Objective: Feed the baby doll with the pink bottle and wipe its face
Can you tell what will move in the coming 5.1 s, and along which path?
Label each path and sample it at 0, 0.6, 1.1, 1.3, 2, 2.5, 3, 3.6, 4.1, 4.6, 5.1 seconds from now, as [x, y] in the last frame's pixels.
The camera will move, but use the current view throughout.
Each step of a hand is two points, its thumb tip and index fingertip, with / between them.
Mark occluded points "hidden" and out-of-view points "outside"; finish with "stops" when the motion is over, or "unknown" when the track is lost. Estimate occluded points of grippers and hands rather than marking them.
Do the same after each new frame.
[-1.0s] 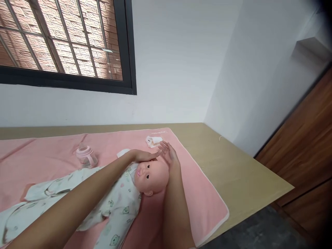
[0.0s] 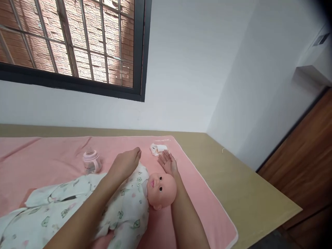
white folded wipe: [162, 147] [162, 147] [162, 147] [162, 147] [158, 156] [149, 160] [149, 158] [144, 176] [146, 191] [146, 192] [148, 183]
left hand: [139, 154]/[138, 160] [130, 152]/[131, 157] [136, 153]/[135, 157] [136, 152]/[135, 157] [145, 157]/[144, 149] [148, 163]/[146, 168] [147, 162]/[146, 162] [146, 169]/[143, 175] [145, 185]/[140, 186] [142, 186]/[140, 186] [142, 181]/[143, 184]
right hand: [169, 153]/[165, 151] [168, 152]/[164, 150] [164, 153]/[161, 152] [165, 152]/[162, 151] [166, 147]/[165, 153] [151, 160]/[154, 151] [150, 155]/[151, 144] [160, 150]/[158, 146] [162, 160]/[160, 159] [164, 160]/[162, 159] [164, 159]/[163, 159]

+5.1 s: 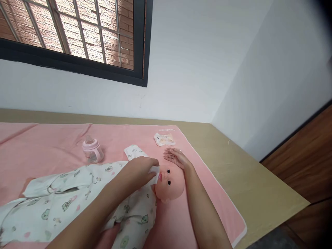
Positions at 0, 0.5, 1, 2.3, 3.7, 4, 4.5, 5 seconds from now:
left hand: [148, 174]/[150, 176] [153, 169]/[158, 171] [155, 171]/[159, 173] [152, 177]/[153, 181] [153, 168]/[156, 172] [158, 173]/[163, 174] [157, 168]/[160, 168] [154, 176]/[161, 176]

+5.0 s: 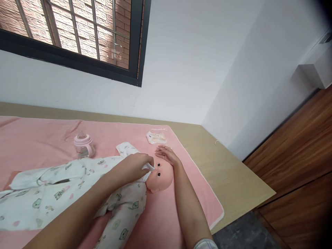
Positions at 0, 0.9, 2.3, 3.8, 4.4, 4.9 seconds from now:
white folded wipe: [147, 170] [147, 167] [152, 166] [135, 246] [161, 162] [155, 131]
left hand: [145, 168]/[151, 169] [145, 166]/[149, 167] [148, 164]/[153, 166] [128, 230]/[139, 226] [83, 139]/[83, 133] [84, 147]/[82, 130]
right hand: [160, 149]/[160, 147] [161, 149]/[159, 147] [160, 149]/[160, 147] outside/[142, 242] [167, 156]/[174, 157] [158, 133]/[158, 129]

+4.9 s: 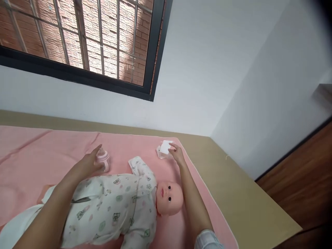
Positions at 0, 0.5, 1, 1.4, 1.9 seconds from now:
pink baby bottle: [103, 160] [105, 162] [104, 163] [123, 159] [138, 170]
clear bottle cap: [177, 161] [177, 161] [178, 165] [184, 161] [160, 168]
left hand: [103, 163]/[102, 146] [102, 165]/[106, 153] [105, 164]/[107, 154] [126, 162]/[127, 148] [140, 176]/[142, 156]
right hand: [169, 149]/[169, 144] [176, 153]/[175, 151] [175, 166]/[179, 159] [178, 160]/[182, 153] [153, 180]/[164, 159]

